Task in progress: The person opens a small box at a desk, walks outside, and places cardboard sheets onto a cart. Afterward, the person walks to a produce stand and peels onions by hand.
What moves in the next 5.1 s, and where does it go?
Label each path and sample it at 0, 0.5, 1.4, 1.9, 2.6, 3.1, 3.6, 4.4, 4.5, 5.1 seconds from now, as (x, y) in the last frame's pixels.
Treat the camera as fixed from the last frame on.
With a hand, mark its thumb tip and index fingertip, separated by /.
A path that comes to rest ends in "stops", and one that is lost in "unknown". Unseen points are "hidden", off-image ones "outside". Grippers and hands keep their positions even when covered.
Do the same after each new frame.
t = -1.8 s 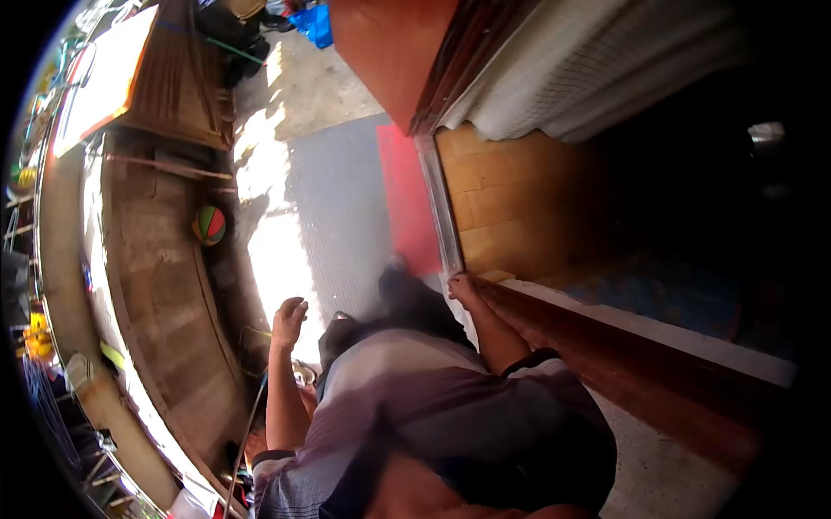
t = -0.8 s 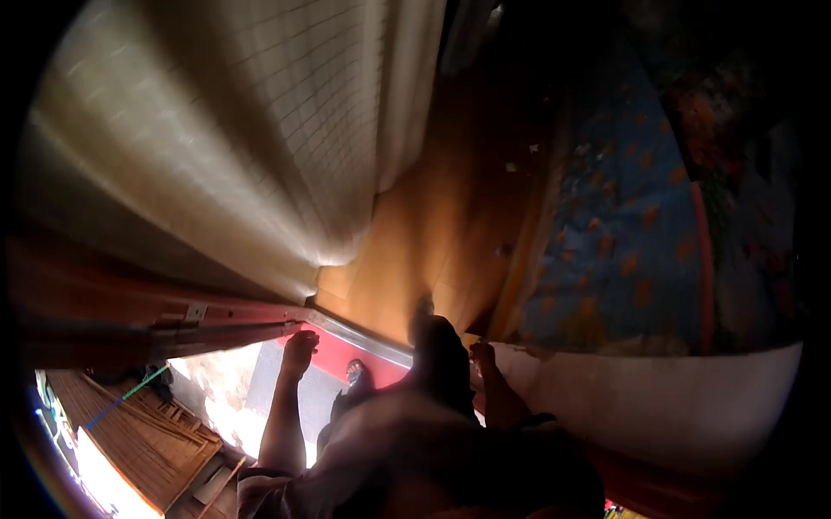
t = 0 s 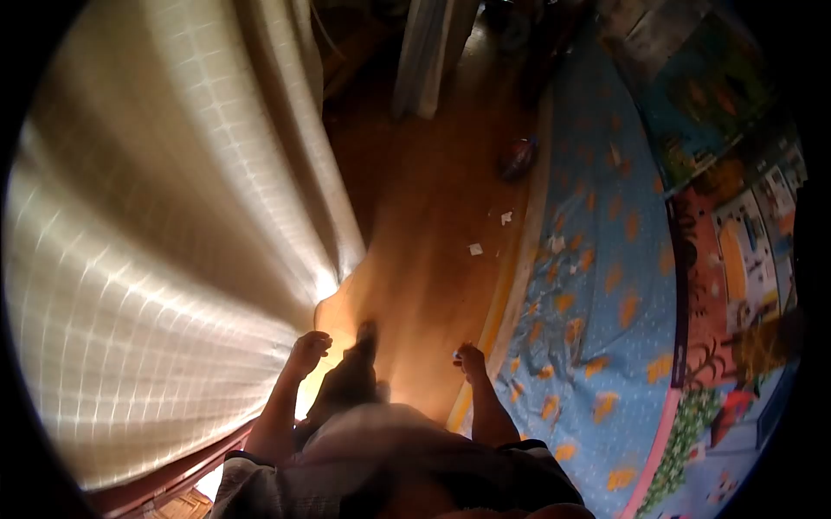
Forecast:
left hand: (328, 341)/(328, 341) (374, 172)/(366, 165) (304, 129)/(287, 141) (297, 126)/(278, 142) (297, 135)/(278, 153) (246, 134)/(247, 150) (223, 122)/(230, 120) (178, 144)/(181, 145) (167, 147)/(172, 149) (107, 176)/(103, 185)
right hand: (461, 349)/(459, 350) (475, 260)/(473, 262) (425, 102)/(425, 104) (367, 79)/(369, 83) (273, 103)/(275, 105) (208, 109)/(210, 111) (147, 130)/(148, 134) (78, 150)/(78, 152) (72, 157)/(71, 158) (65, 182)/(67, 183)

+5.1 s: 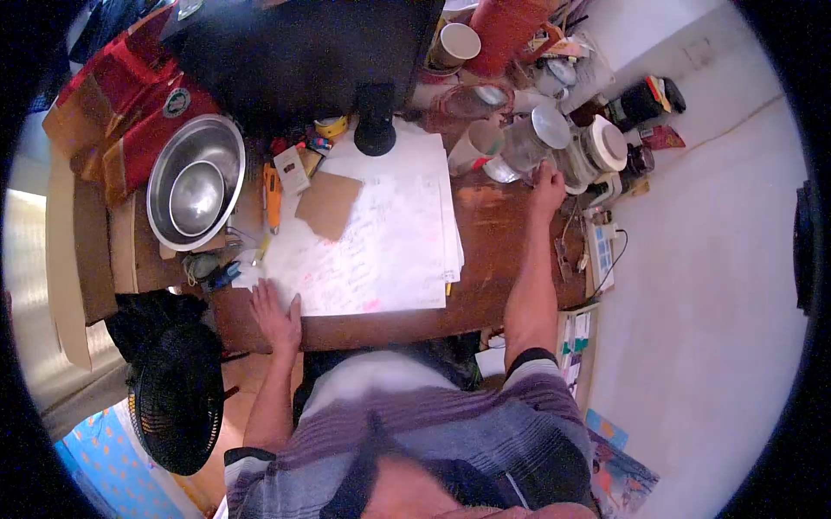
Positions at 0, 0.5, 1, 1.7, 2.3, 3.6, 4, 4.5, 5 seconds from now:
clear glass pitcher with metal lid: (530, 140) (527, 182) (534, 190) (545, 187) (542, 185) (521, 158) (528, 148) (537, 139) (537, 139)
right hand: (543, 164)/(539, 170) (564, 181)/(563, 183) (559, 164)/(560, 164) (561, 156)/(570, 152) (558, 150)/(565, 144) (562, 164)/(556, 172) (562, 167)/(552, 170) (474, 180)/(502, 160) (458, 162)/(489, 145)

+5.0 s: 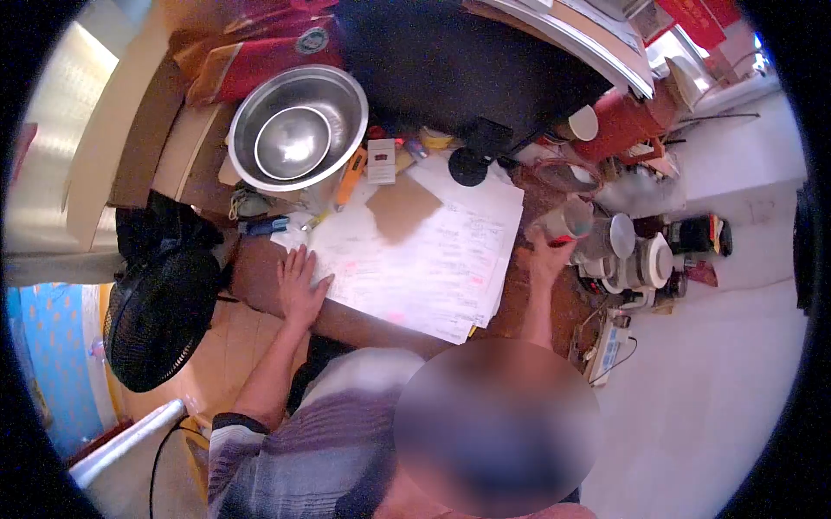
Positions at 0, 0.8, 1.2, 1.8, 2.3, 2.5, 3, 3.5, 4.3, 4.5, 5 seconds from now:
translucent plastic cup with red and green print: (561, 222) (585, 416) (618, 497) hidden hidden hidden hidden hidden hidden hidden hidden
right hand: (536, 226)/(566, 222) (543, 367)/(591, 314) (600, 434)/(663, 419) unknown

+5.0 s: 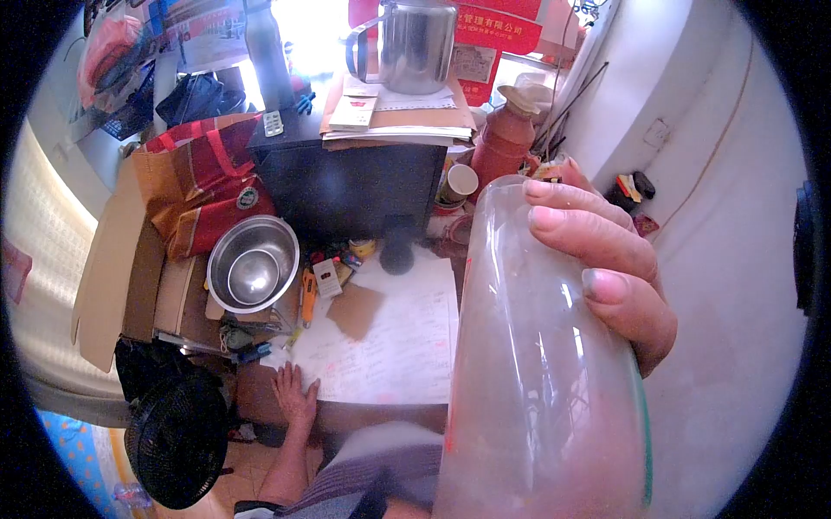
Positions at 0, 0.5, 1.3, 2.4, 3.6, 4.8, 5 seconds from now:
translucent plastic cup with red and green print: (543, 353) (549, 351) (602, 389) (670, 418) (675, 403) (541, 309) (524, 263)
right hand: (499, 314)/(590, 274) (509, 317)/(595, 275) (523, 321)/(628, 284) (543, 321)/(675, 290) (541, 316)/(681, 277) (538, 288)/(558, 244) (508, 296)/(521, 258)

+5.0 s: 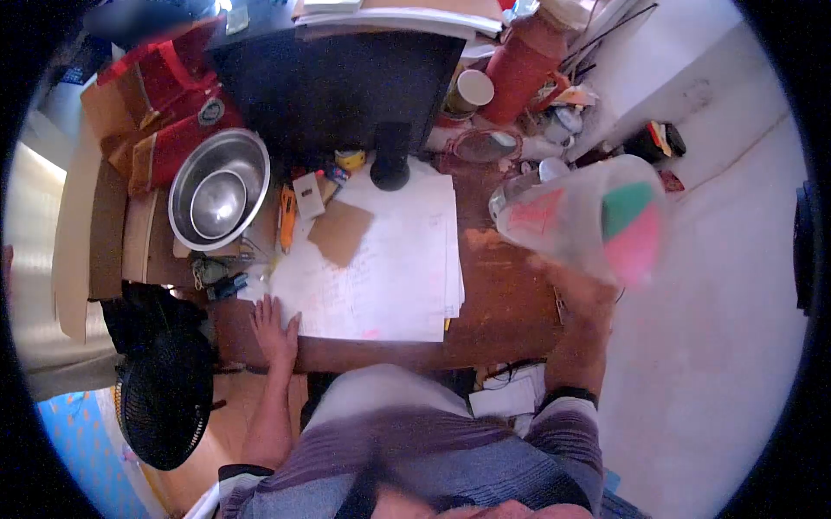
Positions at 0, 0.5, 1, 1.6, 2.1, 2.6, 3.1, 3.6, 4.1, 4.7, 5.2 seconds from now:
translucent plastic cup with red and green print: (584, 221) (493, 189) stops
small white flip-top box with red mark: (308, 196) (308, 196) (308, 196) (330, 216) (355, 287) (352, 289) (350, 284) (351, 283) (347, 277) (350, 269) (355, 270)
left hand: (295, 320)/(276, 300) (295, 318)/(276, 301) (319, 241)/(306, 232) (333, 247)/(318, 232) (343, 319)/(338, 300) (349, 319)/(337, 294) (348, 304)/(334, 268) (349, 299)/(336, 267) (348, 294)/(334, 260) (353, 291)/(334, 257) (366, 300)/(345, 264)
right hand: (539, 249)/(559, 198) (470, 203)/(497, 189) (465, 207)/(496, 197) (436, 266)/(442, 247) (381, 297)/(366, 265) (376, 294)/(370, 284) (373, 290)/(367, 279) (375, 292)/(367, 278) (376, 293)/(361, 282) (372, 289)/(369, 283) (376, 287)/(371, 283)

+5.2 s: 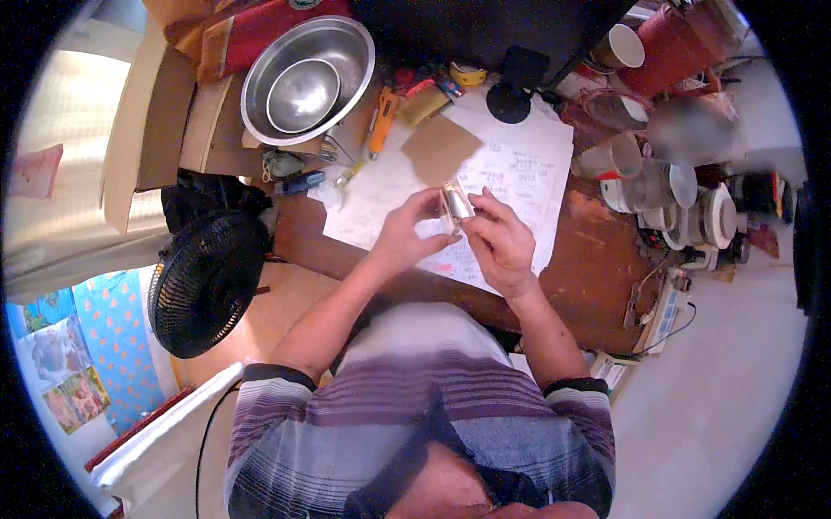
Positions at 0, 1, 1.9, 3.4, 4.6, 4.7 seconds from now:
left hand: (452, 238)/(439, 191) (456, 255)/(445, 211) (454, 239)/(445, 198) (289, 312)/(289, 309) (286, 398)/(293, 396) (290, 408)/(297, 407)
right hand: (470, 230)/(467, 224) (471, 240)/(477, 224) (477, 227)/(480, 210) (383, 217)/(390, 205) (264, 361)/(266, 353) (257, 371)/(260, 364)

